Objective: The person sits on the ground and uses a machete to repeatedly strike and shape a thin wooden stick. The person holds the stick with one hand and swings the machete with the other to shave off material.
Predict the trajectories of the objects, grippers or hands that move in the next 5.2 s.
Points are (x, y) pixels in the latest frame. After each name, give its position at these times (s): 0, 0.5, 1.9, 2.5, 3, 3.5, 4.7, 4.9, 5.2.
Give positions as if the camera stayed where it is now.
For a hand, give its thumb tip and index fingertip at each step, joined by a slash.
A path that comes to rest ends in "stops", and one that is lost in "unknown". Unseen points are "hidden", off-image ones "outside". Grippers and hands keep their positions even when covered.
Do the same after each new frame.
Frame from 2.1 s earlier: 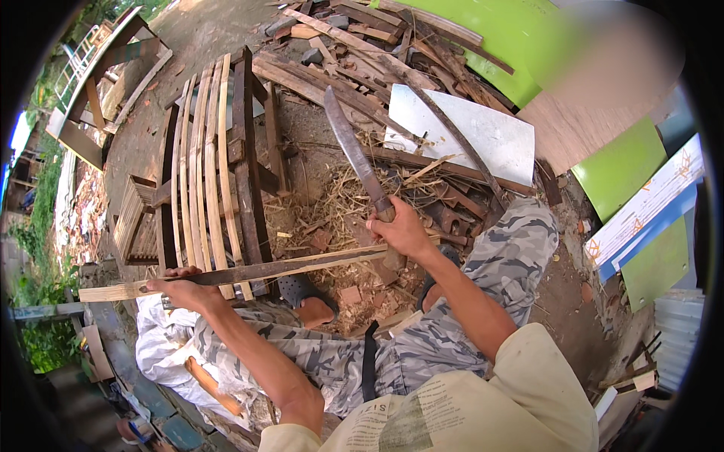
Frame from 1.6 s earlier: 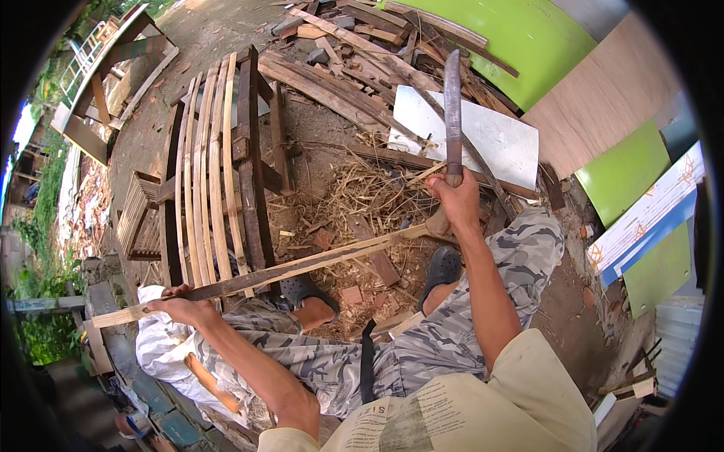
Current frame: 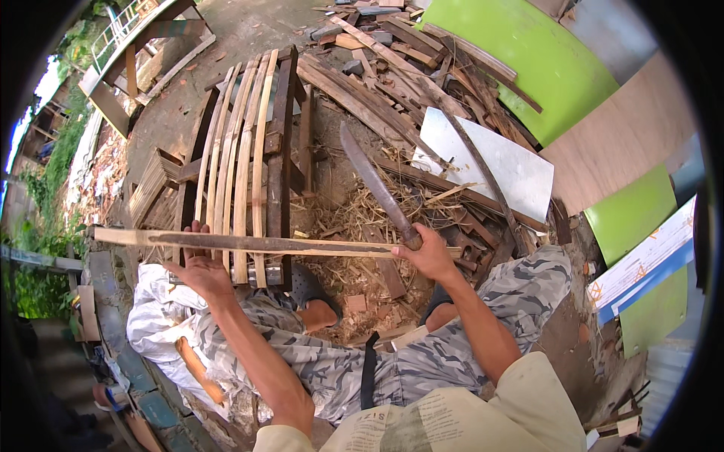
machete: (381, 193) (402, 188) (412, 191) (406, 182) (393, 161) (418, 167) (328, 211) (290, 242) (312, 224)
thin bamboo strip: (283, 245) (389, 179) (394, 212) (387, 217) (320, 240) (291, 227) (297, 230) (292, 227) (285, 231)
left hand: (166, 263)/(193, 233) (385, 229)/(388, 232) (353, 225)/(358, 238) (340, 279)/(319, 235) (203, 333)/(246, 321) (237, 351)/(249, 277) (200, 347)/(235, 314) (196, 347)/(230, 315) (189, 344)/(224, 312)
right hand: (393, 250)/(406, 239) (390, 241)/(395, 234) (394, 228)/(402, 225) (390, 224)/(397, 221) (384, 218)/(393, 215) (418, 212)/(421, 219) (357, 255)/(366, 248) (345, 267)/(354, 256) (353, 258)/(364, 252)

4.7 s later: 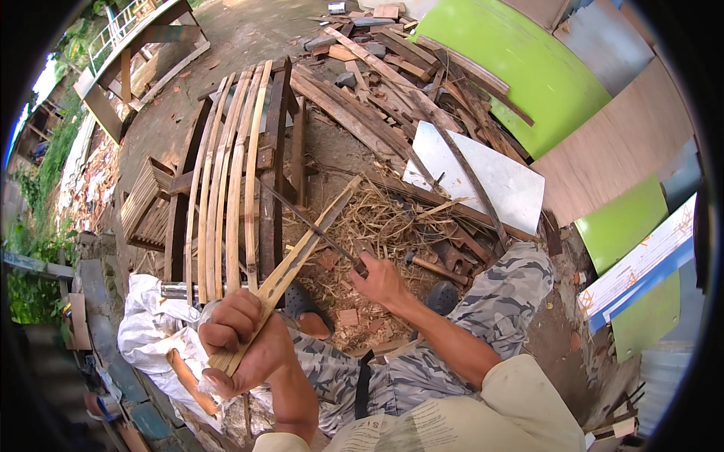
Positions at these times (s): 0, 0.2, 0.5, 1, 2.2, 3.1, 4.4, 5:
machete: (320, 234) (283, 266) (304, 247) (289, 268) (349, 231) (366, 217) (330, 252) (353, 239)
thin bamboo strip: (292, 263) (287, 259) (280, 262) (266, 261) (243, 273) (263, 252) (262, 260) (275, 262)
left hand: (202, 379)/(233, 344) (198, 379)/(228, 345) (190, 374)/(221, 341) (177, 357)/(209, 334) (173, 356)/(203, 337) (164, 344)/(194, 328) (192, 354)/(228, 330) (201, 356)/(233, 332)
right hand: (349, 277)/(358, 271) (337, 291)/(346, 280) (345, 281)/(356, 275) (345, 285)/(358, 277) (370, 261)/(381, 257) (378, 244)/(387, 240) (367, 291)/(378, 287) (361, 268)/(371, 267)

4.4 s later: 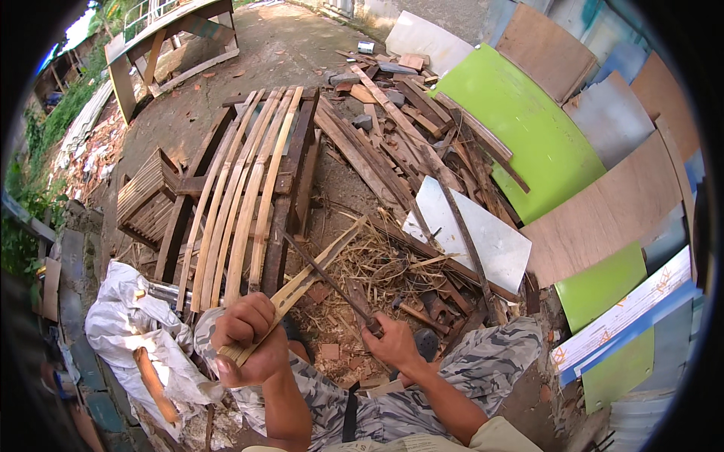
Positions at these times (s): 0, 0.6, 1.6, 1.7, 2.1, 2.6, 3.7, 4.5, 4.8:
machete: (335, 286) (354, 277) (313, 285) (355, 268) (360, 253) (319, 275) (346, 256) (337, 292) (362, 299)
thin bamboo strip: (301, 282) (310, 287) (300, 279) (304, 278) (300, 273) (290, 266) (282, 263) (266, 309) (269, 315)
left hand: (216, 364)/(248, 344) (223, 367)/(251, 348) (204, 359)/(231, 342) (197, 351)/(226, 338) (192, 353)/(222, 340) (172, 341)/(202, 334) (164, 325)/(195, 322) (216, 332)/(231, 298) (217, 321)/(237, 329)
right hand: (365, 327)/(375, 325) (358, 305)/(366, 306) (352, 305)/(361, 304) (362, 296)/(370, 297) (367, 290)/(377, 293) (352, 302)/(359, 296) (375, 289)/(383, 288) (355, 326)/(361, 326) (370, 324)/(379, 326)

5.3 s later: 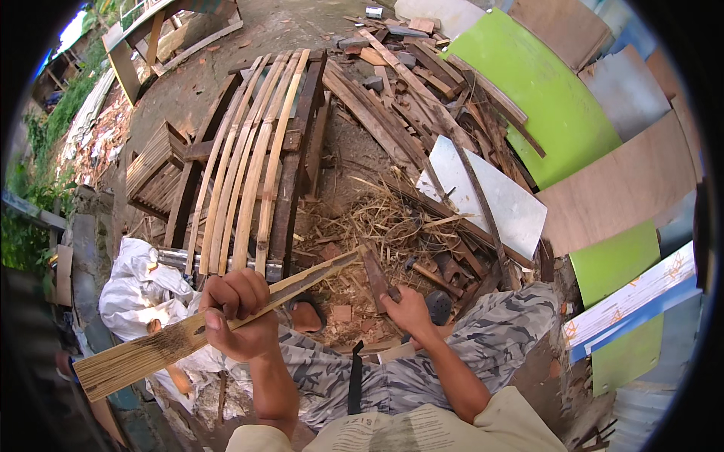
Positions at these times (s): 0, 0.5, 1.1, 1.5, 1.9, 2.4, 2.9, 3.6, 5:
machete: (378, 269) (333, 281) (292, 284) (309, 289) (298, 288) (295, 290) (314, 280) (334, 278) (341, 278)
thin bamboo strip: (271, 296) (285, 291) (279, 280) (281, 287) (274, 284) (289, 294) (279, 300) (279, 310) (294, 283)
left hand: (207, 313)/(234, 314) (223, 302)/(243, 315) (198, 278)/(223, 298) (194, 285)/(222, 308) (188, 272)/(217, 298) (210, 289)/(241, 313) (205, 294)/(234, 316) (207, 310)/(235, 331) (226, 347)/(253, 277)
right hand: (382, 298)/(393, 301) (352, 325)/(362, 321) (337, 333)/(345, 323) (351, 343)/(359, 338) (341, 343)/(352, 337) (345, 344)/(355, 335) (340, 335)/(352, 330) (354, 324)/(362, 317) (358, 319)/(367, 321)

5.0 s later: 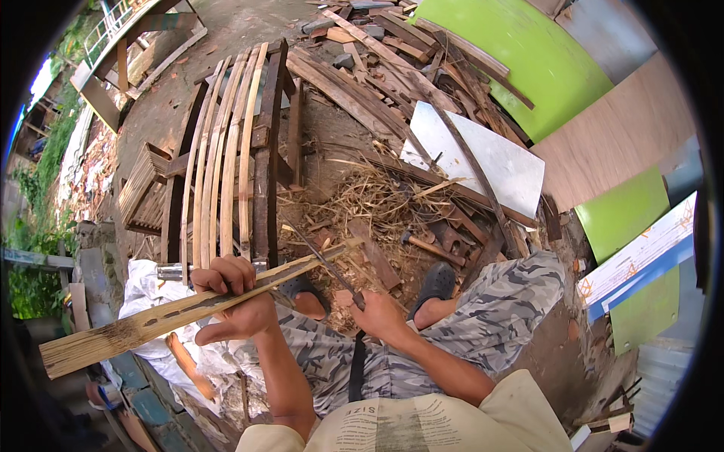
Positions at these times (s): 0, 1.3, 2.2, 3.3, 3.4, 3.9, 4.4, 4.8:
machete: (328, 266) (327, 261) (326, 256) (367, 242) (372, 237) (367, 231) (326, 228) (252, 274)
thin bamboo strip: (256, 284) (260, 271) (244, 264) (191, 272) (195, 269) (254, 266) (241, 256) (255, 265)
left hand: (198, 353)/(221, 283) (183, 321)/(219, 282) (178, 292)/(217, 263) (70, 329)/(94, 272) (84, 346)/(108, 287) (178, 365)/(192, 282) (156, 352)/(178, 294) (163, 378)/(209, 331)
right hand: (350, 304)/(361, 305) (358, 297)/(365, 294) (355, 291)/(361, 288) (374, 277)/(382, 272) (379, 272)/(386, 269) (375, 273)/(383, 272) (338, 277)/(351, 277) (318, 325)/(329, 308)

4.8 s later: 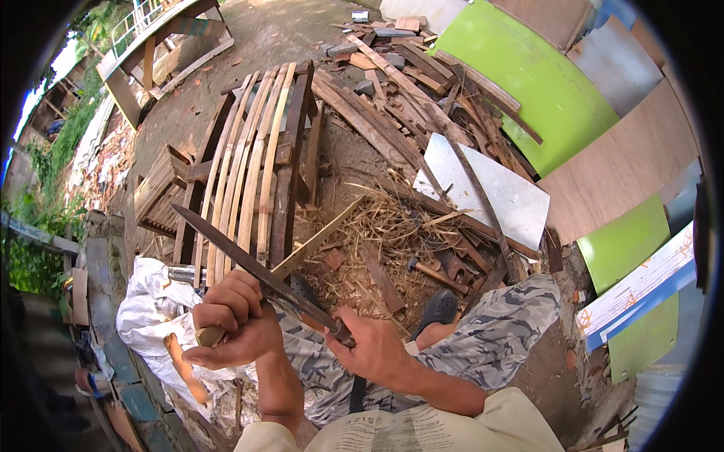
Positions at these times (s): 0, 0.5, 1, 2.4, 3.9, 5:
machete: (271, 280) (333, 252) (359, 249) (335, 215) (420, 216) (341, 268)
thin bamboo strip: (284, 269) (278, 278) (276, 267) (254, 217) (249, 220) (288, 263)
left hand: (180, 364)/(231, 325) (183, 361)/(232, 338) (170, 341)/(215, 328) (111, 246)/(150, 256) (190, 182)/(211, 216) (245, 258)/(248, 266)
right hand: (329, 333)/(341, 319) (357, 301)/(368, 295) (369, 278)/(377, 278) (366, 244)/(375, 245) (433, 251)/(446, 261) (365, 303)/(374, 304)

